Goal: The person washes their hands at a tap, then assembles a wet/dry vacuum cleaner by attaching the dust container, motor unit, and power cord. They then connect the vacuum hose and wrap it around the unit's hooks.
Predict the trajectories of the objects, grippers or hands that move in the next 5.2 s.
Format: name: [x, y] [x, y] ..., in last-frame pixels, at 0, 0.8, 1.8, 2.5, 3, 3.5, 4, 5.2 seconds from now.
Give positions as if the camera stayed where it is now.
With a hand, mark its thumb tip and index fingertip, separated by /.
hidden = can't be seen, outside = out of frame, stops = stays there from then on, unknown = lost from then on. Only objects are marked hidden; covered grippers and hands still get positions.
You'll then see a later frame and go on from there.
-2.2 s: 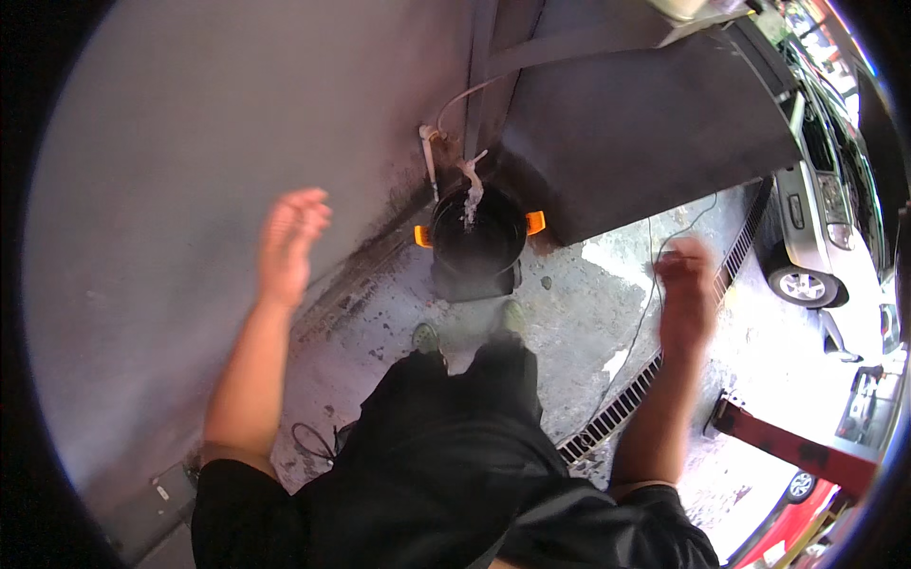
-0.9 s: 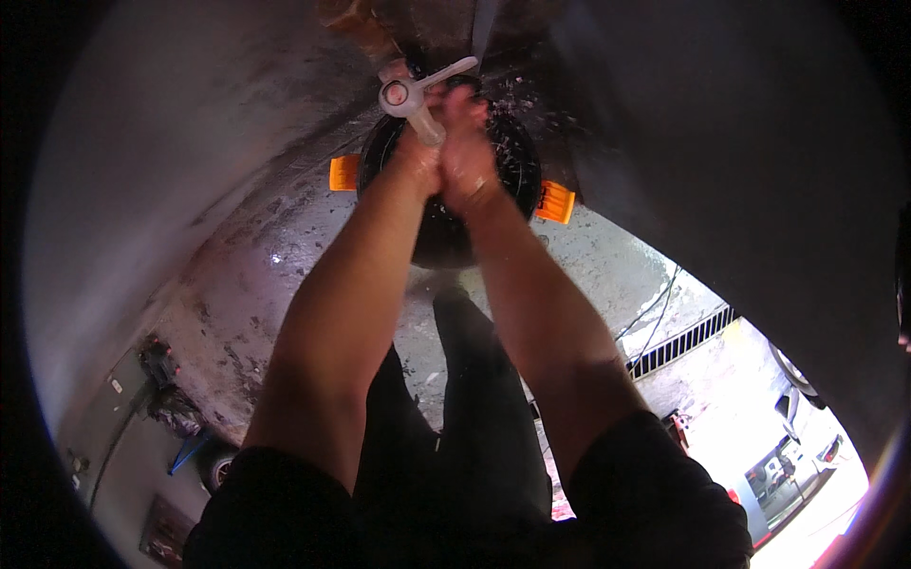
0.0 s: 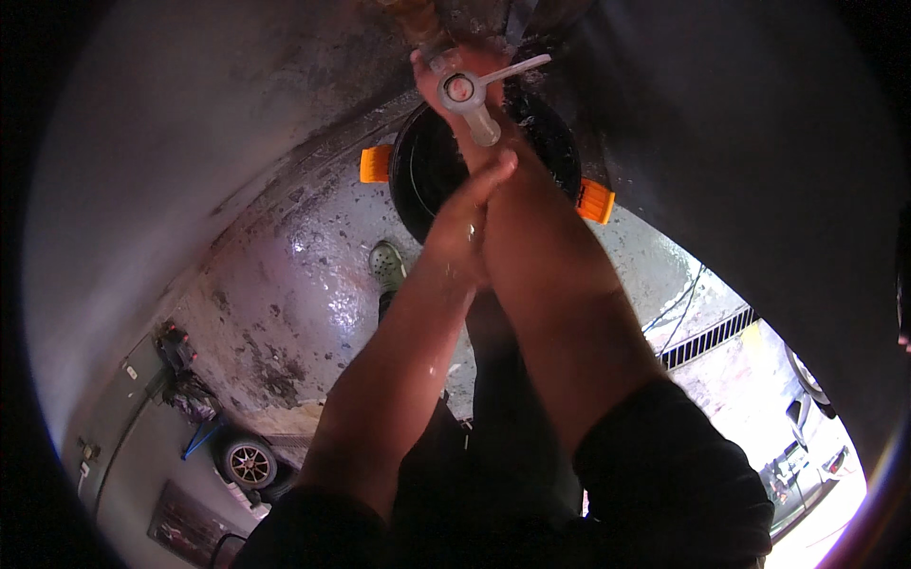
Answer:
black vacuum tank with orange latches: [484, 171] [484, 171] [484, 171] [484, 171] [484, 171] [484, 171] [484, 171] [560, 183]
left hand: [496, 160]/[519, 167] [452, 49]/[498, 26] [459, 70]/[474, 63] [508, 120]/[490, 108] [550, 162]/[550, 116] [537, 108]/[542, 119] [449, 136]/[409, 96] [450, 182]/[445, 160]
right hand: [414, 55]/[427, 42] [521, 81]/[501, 57] [492, 91]/[454, 81] [491, 118]/[491, 112] [541, 81]/[526, 68] [497, 116]/[479, 103] [589, 227]/[608, 236] [659, 247]/[702, 212]

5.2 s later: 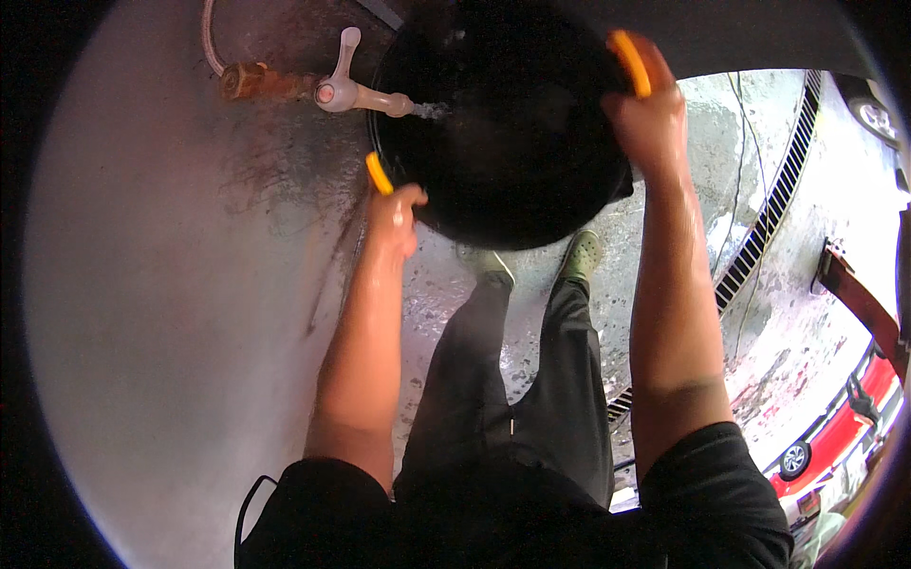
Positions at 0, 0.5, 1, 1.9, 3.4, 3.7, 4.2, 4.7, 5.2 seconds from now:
black vacuum tank with orange latches: [501, 125] [478, 163] [486, 150] [510, 143] [507, 148] [481, 127] [520, 178] [532, 176] [491, 165]
left hand: [421, 195]/[409, 183] [426, 232]/[390, 206] [428, 208]/[410, 189] [421, 108]/[408, 108] [437, 213]/[433, 197] [486, 202]/[467, 194] [472, 209]/[459, 189] [524, 214]/[505, 209] [533, 198]/[510, 181]
right hand: [615, 101]/[614, 36] [556, 132]/[555, 85] [492, 251]/[497, 243] [495, 167]/[503, 136] [559, 163]/[545, 130] [509, 219]/[516, 186] [535, 186]/[562, 153] [554, 103]/[553, 87] [492, 167]/[527, 142]

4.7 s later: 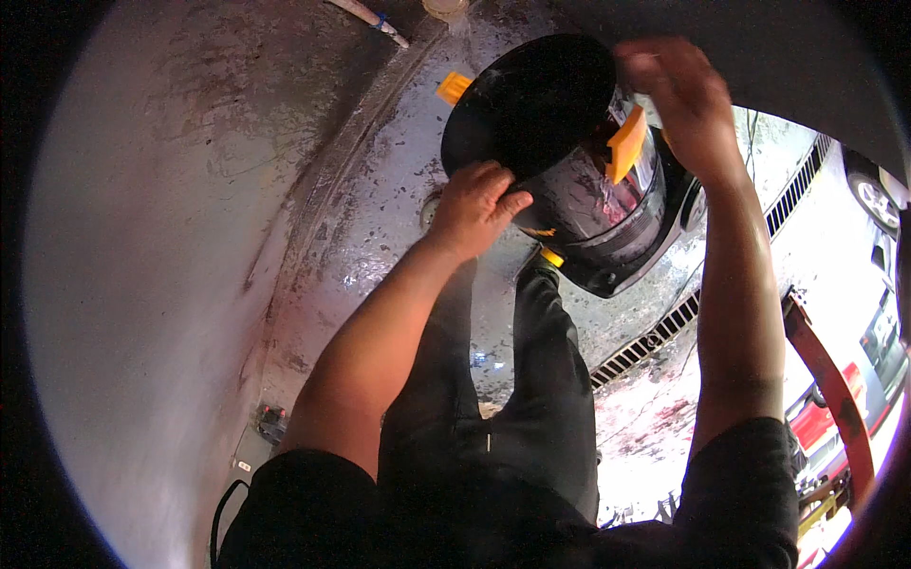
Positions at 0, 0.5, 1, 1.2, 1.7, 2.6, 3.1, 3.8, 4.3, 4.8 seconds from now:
black vacuum tank with orange latches: [569, 159] [536, 134] [502, 108] [487, 108] [482, 108] [566, 68] [556, 138] [694, 368] [668, 338] [676, 321]
left hand: [528, 200]/[505, 188] [561, 188]/[534, 158] [567, 206]/[534, 207] [557, 185]/[522, 189] [482, 168]/[455, 131] [589, 102]/[563, 95] [551, 150]/[529, 136] [585, 336]/[594, 316] [396, 278]/[389, 256] [451, 208]/[515, 85]
right hand: [621, 80]/[623, 62] [524, 135]/[571, 116] [573, 62]/[593, 55] [585, 71]/[592, 60] [503, 109]/[533, 70] [706, 182]/[692, 198] [656, 206]/[647, 212] [707, 416]/[720, 426] [672, 375]/[680, 388] [654, 295]/[666, 297]

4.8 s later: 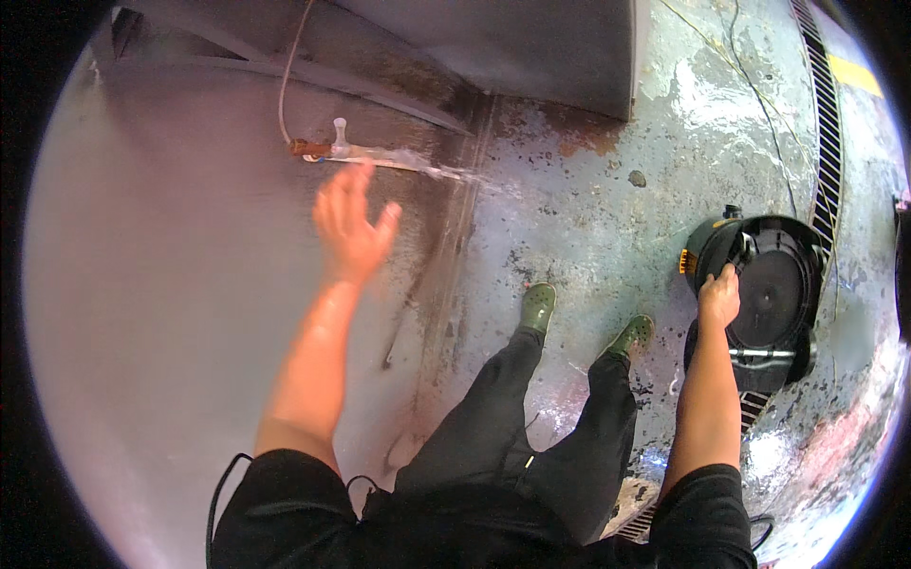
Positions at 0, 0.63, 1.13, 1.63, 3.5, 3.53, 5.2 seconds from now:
black vacuum tank with orange latches: [757, 296] [757, 298] [757, 298] [757, 298] [757, 298] [757, 298] [745, 314]
white plastic tap lever: [340, 132] [355, 139] [367, 158] stops
left hand: [394, 206]/[368, 163] [353, 155]/[354, 137] [344, 220]/[348, 186] [468, 378]/[494, 359] [614, 53]/[666, 6] outside unknown
right hand: [711, 277]/[725, 272] [591, 535]/[604, 535] [581, 556]/[604, 550] [459, 555]/[459, 555] [639, 508]/[651, 508] [622, 502]/[634, 502] [745, 247]/[749, 256]

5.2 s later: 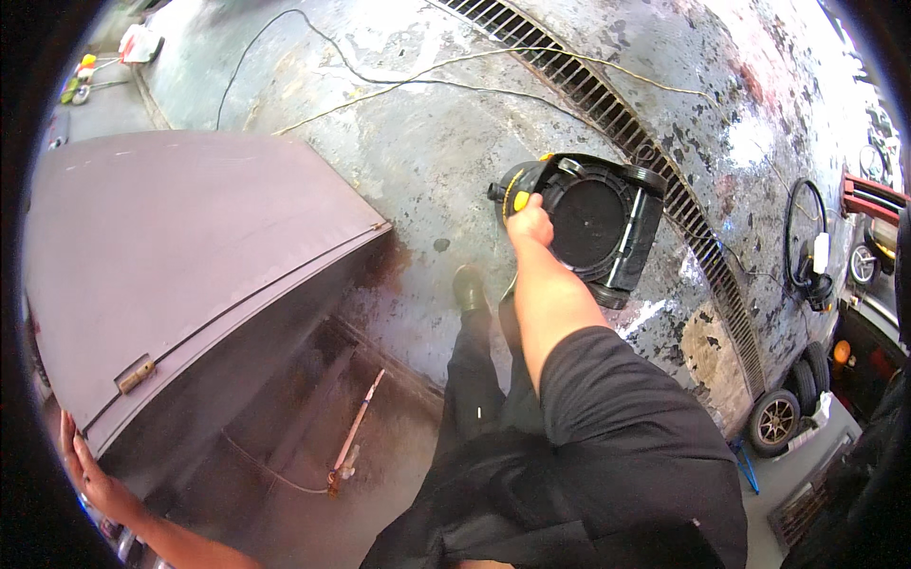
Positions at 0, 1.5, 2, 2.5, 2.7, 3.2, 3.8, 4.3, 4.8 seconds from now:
black vacuum tank with orange latches: [581, 222] [596, 215] [621, 244] [654, 320] [650, 401] [569, 515] [576, 517] [605, 531] [654, 517]
right hand: [524, 211]/[534, 205] [530, 209]/[527, 182] [592, 256]/[591, 253] [657, 401]/[658, 392] [634, 455]/[643, 446] [561, 522]/[574, 521] [544, 531]/[558, 527] [581, 538]/[591, 537] [645, 525]/[653, 520]

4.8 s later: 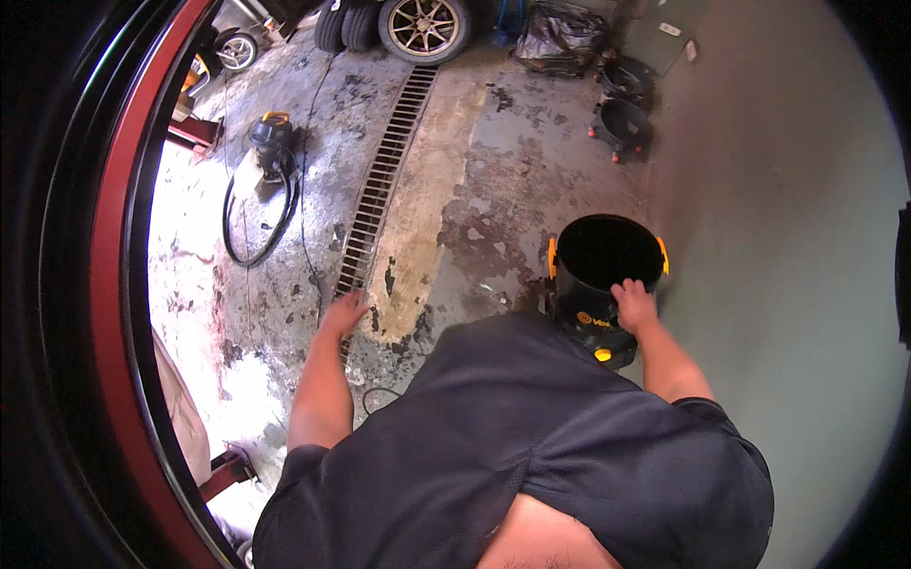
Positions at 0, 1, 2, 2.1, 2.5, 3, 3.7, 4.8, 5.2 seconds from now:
black vacuum tank with orange latches: [604, 287] [447, 16] [265, 32] [259, 33] [235, 44] [229, 69] [227, 84] stops
black vacuum motor unit with orange handle: [273, 138] [273, 138] [273, 138] [273, 138] [273, 138] [273, 138] [273, 138] [253, 111] [236, 91]
black power cord: [303, 230] [303, 230] [303, 230] [303, 230] [303, 230] [303, 230] [303, 230] [315, 239] [323, 174]
left hand: [351, 315]/[343, 302] [294, 147]/[283, 150] [268, 117]/[261, 129] [291, 130]/[290, 146] [355, 87]/[365, 94] [237, 111]/[234, 124] [271, 125]/[271, 130] [237, 163]/[239, 165] [250, 119]/[254, 128]
right hand: [617, 308]/[607, 289] [472, 25]/[457, 24] [270, 25]/[261, 30] [259, 28]/[251, 33] [237, 40]/[230, 45] [249, 59]/[242, 62] [279, 73]/[272, 81] [255, 88]/[255, 90] [239, 63]/[239, 65]

